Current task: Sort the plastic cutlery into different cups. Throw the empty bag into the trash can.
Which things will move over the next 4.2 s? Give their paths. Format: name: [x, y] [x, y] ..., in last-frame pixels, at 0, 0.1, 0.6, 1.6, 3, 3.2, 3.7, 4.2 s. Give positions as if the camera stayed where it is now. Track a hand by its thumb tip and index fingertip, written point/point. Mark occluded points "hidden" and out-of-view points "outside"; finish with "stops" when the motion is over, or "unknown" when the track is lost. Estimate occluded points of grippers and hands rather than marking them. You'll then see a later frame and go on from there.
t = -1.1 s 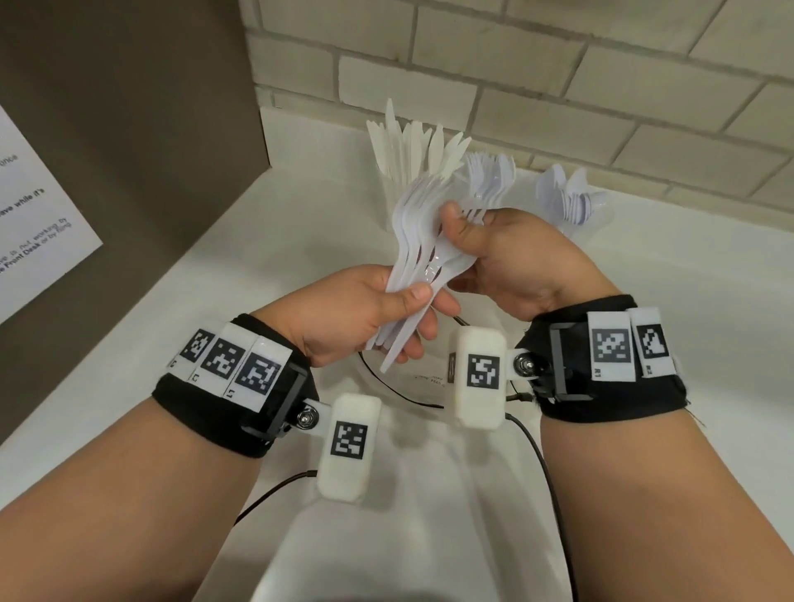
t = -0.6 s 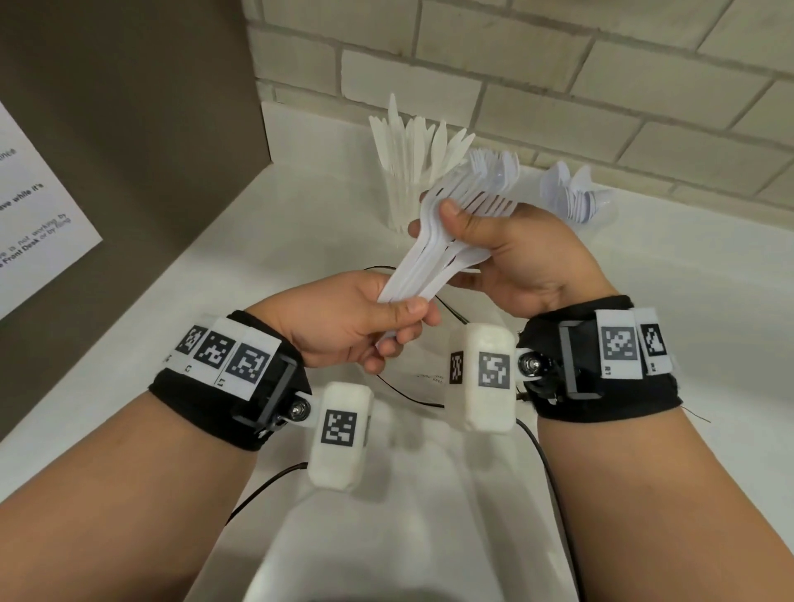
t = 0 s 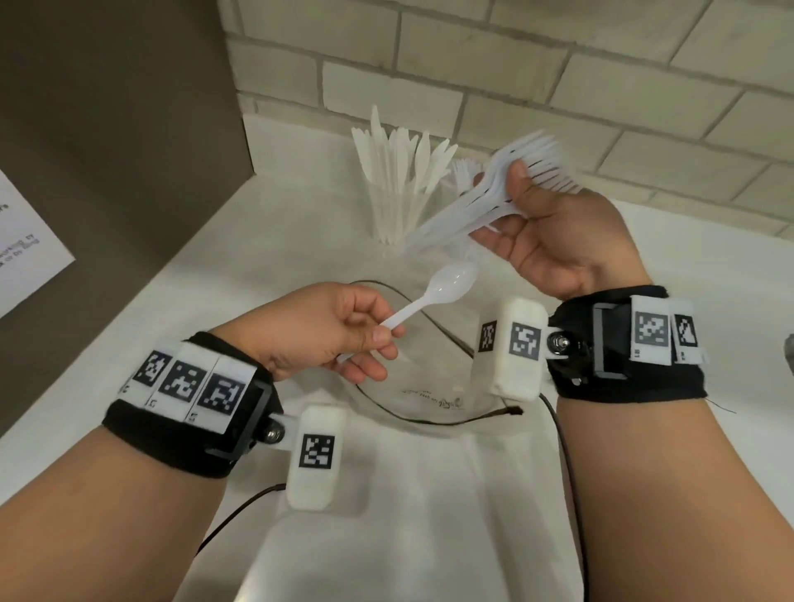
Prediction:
bunch of white plastic forks: [490, 196] [539, 153] [479, 199] [477, 215] stops
white plastic spoon: [416, 305] [405, 288] [405, 217] [623, 160] hidden hidden hidden hidden
translucent plastic zip bag: [428, 370] [428, 370] [428, 370] [428, 370] [401, 303] [411, 330] [406, 447] [417, 436]
left hand: [391, 336]/[400, 333] [384, 323]/[399, 317] [400, 246]/[416, 249] [426, 444]/[471, 308] [364, 309]/[346, 272] [369, 344]/[373, 308] [334, 428]/[331, 437] [383, 501]/[377, 398]
right hand: [507, 172]/[490, 172] [560, 131]/[548, 131] [488, 165]/[486, 162] [686, 128]/[652, 121] [445, 342]/[478, 277] [458, 362]/[444, 337] [484, 455]/[441, 388] [432, 462]/[449, 418]

